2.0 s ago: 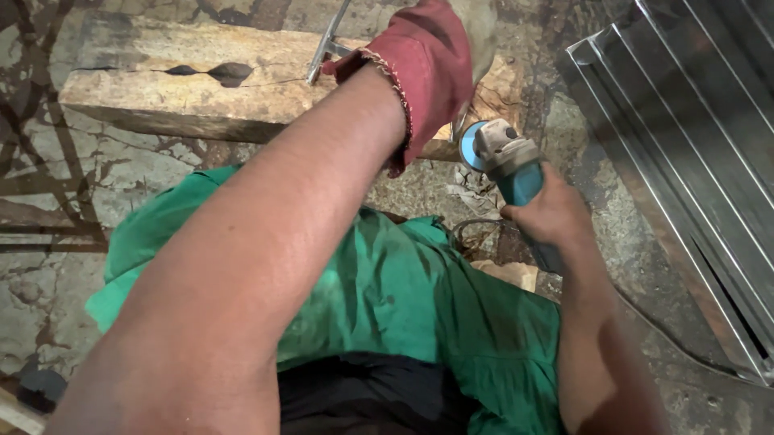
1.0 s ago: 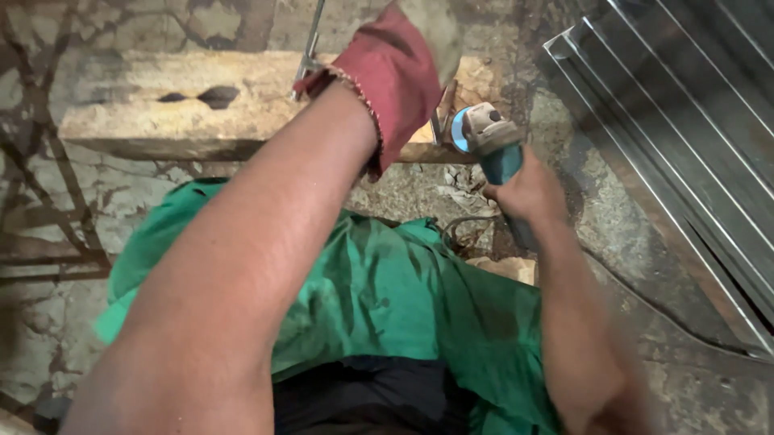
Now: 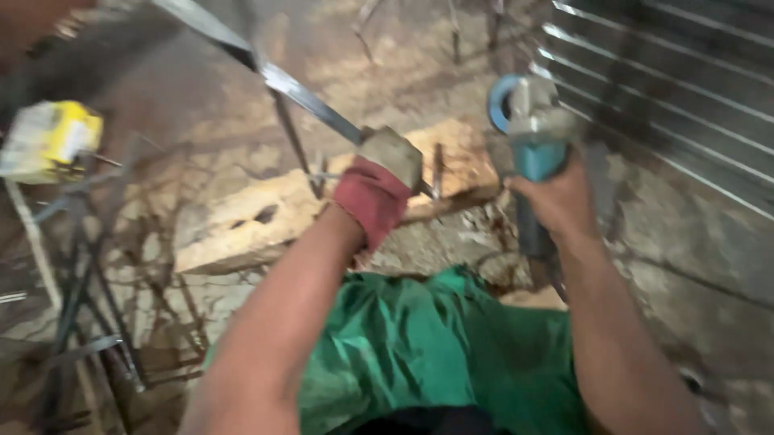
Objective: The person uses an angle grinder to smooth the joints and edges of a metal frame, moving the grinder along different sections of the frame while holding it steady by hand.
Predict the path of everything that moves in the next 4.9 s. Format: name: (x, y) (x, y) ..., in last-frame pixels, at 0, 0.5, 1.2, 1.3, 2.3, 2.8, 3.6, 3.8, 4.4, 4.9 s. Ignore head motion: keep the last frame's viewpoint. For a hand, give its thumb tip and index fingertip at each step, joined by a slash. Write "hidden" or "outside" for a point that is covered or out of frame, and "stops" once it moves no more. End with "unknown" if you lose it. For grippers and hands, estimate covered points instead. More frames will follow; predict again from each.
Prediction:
blue angle grinder: (538, 157) (534, 148) (537, 154) (537, 154) (537, 148) (554, 141) (552, 144) (550, 151) (566, 151) (560, 145)
crossed flat-bar metal frame: (269, 75) (252, 81) (228, 64) (215, 95) (174, 211) (169, 224) (154, 227) (120, 198) (222, 21) (301, 5)
left hand: (362, 160)/(343, 140) (284, 141)/(270, 140) (230, 119)/(240, 126) (216, 121)/(233, 116) (134, 245)/(183, 248) (127, 255)/(164, 263) (108, 253)/(139, 239) (56, 192)/(96, 173) (181, 45)/(183, 23) (366, 145)/(353, 103)
right hand: (508, 178)/(550, 134) (507, 172)/(547, 133) (509, 177)/(545, 135) (509, 175)/(545, 137) (511, 171)/(536, 140) (527, 163)/(555, 132) (523, 171)/(566, 136) (523, 168)/(556, 135) (530, 167)/(566, 135) (525, 160)/(565, 131)

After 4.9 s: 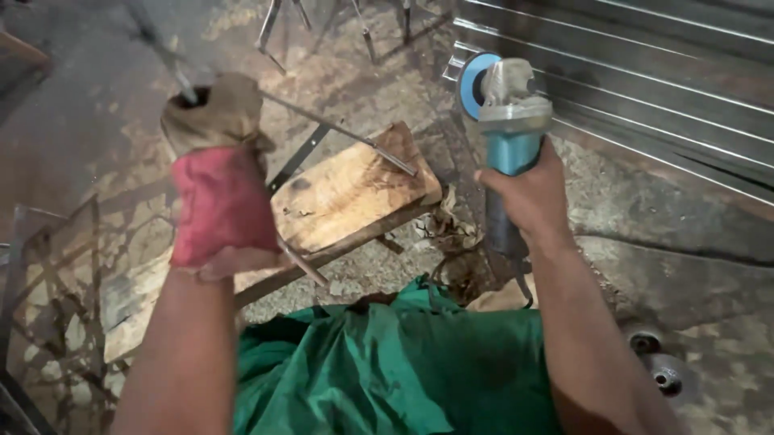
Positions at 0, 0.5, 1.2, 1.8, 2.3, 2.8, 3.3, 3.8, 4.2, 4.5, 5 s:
blue angle grinder: (512, 150) (510, 162) (502, 165) (485, 175) (471, 174) (442, 196) (418, 203) (413, 199) stops
crossed flat-bar metal frame: (179, 70) (157, 82) (150, 107) (137, 127) (118, 114) (121, 127) (125, 131) (119, 123) (113, 142) (110, 151) (119, 162)
left hand: (305, 193)/(281, 151) (251, 165)/(216, 146) (198, 188)/(175, 195) (299, 215)/(293, 188) (298, 228)/(295, 206) (314, 250)/(309, 229) (317, 258)/(312, 236) (315, 271)/(311, 246) (310, 280)/(306, 253) (314, 279)/(308, 250) (323, 222)/(321, 205)
right hand: (479, 173)/(514, 133) (481, 183)/(514, 144) (475, 191)/(518, 149) (461, 199)/(497, 152) (455, 205)/(499, 142) (438, 227)/(460, 182) (418, 234)/(440, 193) (413, 233)/(433, 190) (412, 231)/(434, 183) (409, 235)/(429, 187) (411, 239)/(430, 193)

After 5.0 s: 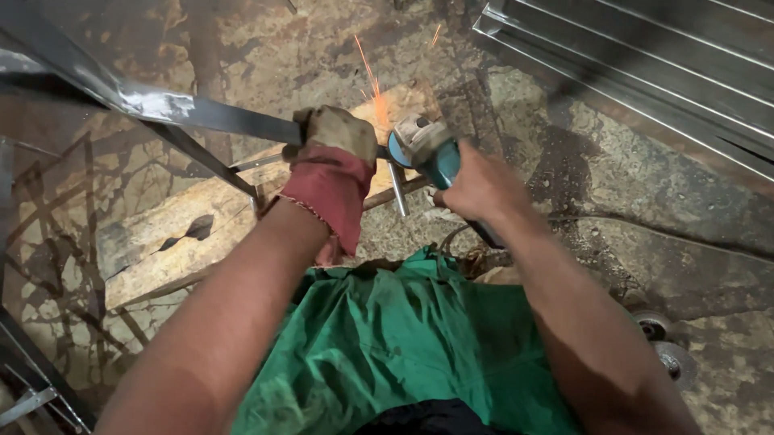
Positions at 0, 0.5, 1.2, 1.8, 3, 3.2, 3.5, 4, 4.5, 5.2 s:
crossed flat-bar metal frame: (135, 99) (146, 77) (142, 96) (152, 115) (152, 133) (156, 130) (158, 135) (154, 128) (152, 122) (149, 118)
left hand: (350, 180)/(347, 162) (355, 159)/(351, 145) (354, 153)/(348, 144) (360, 147)/(352, 143) (356, 153)/(348, 150) (355, 154)/(344, 152) (359, 152)/(354, 150) (360, 147)/(351, 145) (360, 146)/(352, 140) (353, 151)/(342, 145)
right hand: (443, 202)/(464, 154) (436, 200)/(468, 143) (433, 197)/(458, 145) (442, 195)/(459, 144) (437, 195)/(455, 145) (430, 194)/(453, 151) (432, 193)/(456, 146) (431, 192)/(458, 139) (431, 191)/(457, 141) (426, 202)/(458, 136)

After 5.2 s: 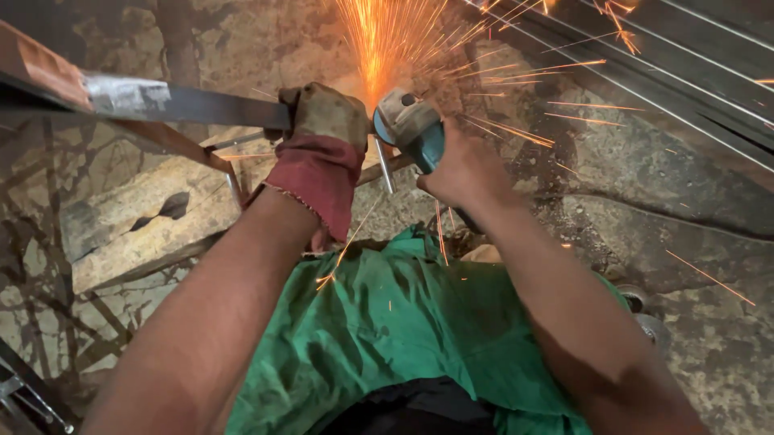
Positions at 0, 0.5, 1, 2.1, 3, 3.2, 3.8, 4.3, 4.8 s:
blue angle grinder: (423, 143) (433, 143) (426, 140) (437, 138) (441, 147) (442, 145) (445, 146) stops
crossed flat-bar metal frame: (106, 95) (107, 112) (113, 115) (189, 114) (172, 123) (163, 119) (164, 130) (219, 133) (204, 127)
left hand: (340, 130)/(328, 123) (345, 137)/(337, 134) (347, 125)/(341, 121) (352, 141)/(341, 138) (363, 141)/(356, 141) (369, 142)/(360, 140) (371, 144)/(362, 143) (375, 152)/(366, 150) (382, 154)/(371, 151)
right hand: (419, 184)/(452, 113) (438, 179)/(456, 132) (420, 179)/(457, 113) (425, 173)/(452, 116) (440, 187)/(467, 131) (445, 187)/(466, 136) (451, 186)/(472, 136) (446, 190)/(473, 131) (447, 189)/(469, 118)

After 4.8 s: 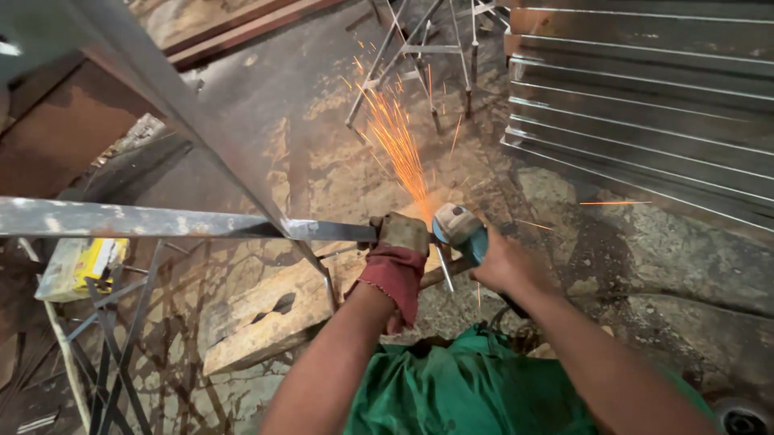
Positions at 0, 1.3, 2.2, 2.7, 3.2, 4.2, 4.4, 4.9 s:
crossed flat-bar metal frame: (290, 228) (269, 237) (262, 234) (262, 234) (260, 237) (240, 246) (241, 249) (247, 256)
left hand: (417, 247)/(409, 244) (409, 238)/(402, 239) (406, 259)/(400, 237) (407, 241)/(401, 237) (409, 238)/(401, 237) (404, 240)/(396, 241) stops
right hand: (471, 275)/(487, 218) (469, 275)/(487, 235) (475, 279)/(486, 235) (475, 279)/(486, 237) (474, 281)/(486, 239) (480, 276)/(496, 232) (475, 275)/(489, 230) (474, 275)/(487, 226)

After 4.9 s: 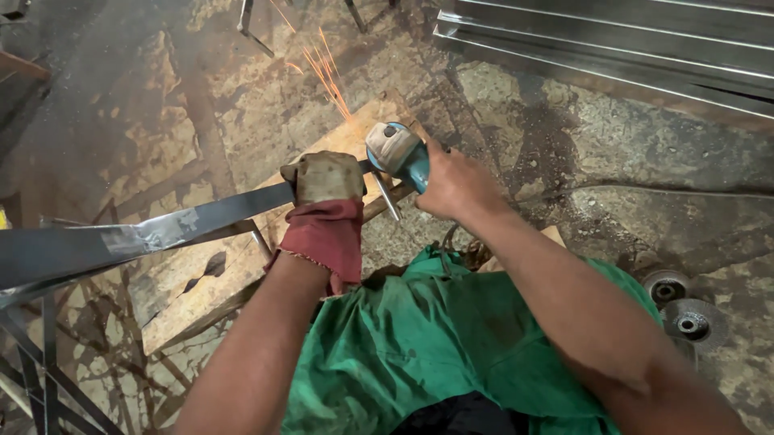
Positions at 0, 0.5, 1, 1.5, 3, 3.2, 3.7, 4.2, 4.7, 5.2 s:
crossed flat-bar metal frame: (148, 234) (152, 251) (162, 249) (156, 249) (121, 234) (141, 224) (156, 200) (153, 202) (144, 212) (142, 216)
right hand: (427, 200)/(435, 139) (436, 200)/(443, 148) (429, 199)/(439, 140) (428, 195)/(438, 140) (434, 201)/(437, 155) (430, 204)/(436, 156) (413, 206)/(426, 153) (416, 212)/(426, 158) (430, 209)/(440, 155) (430, 209)/(434, 156)

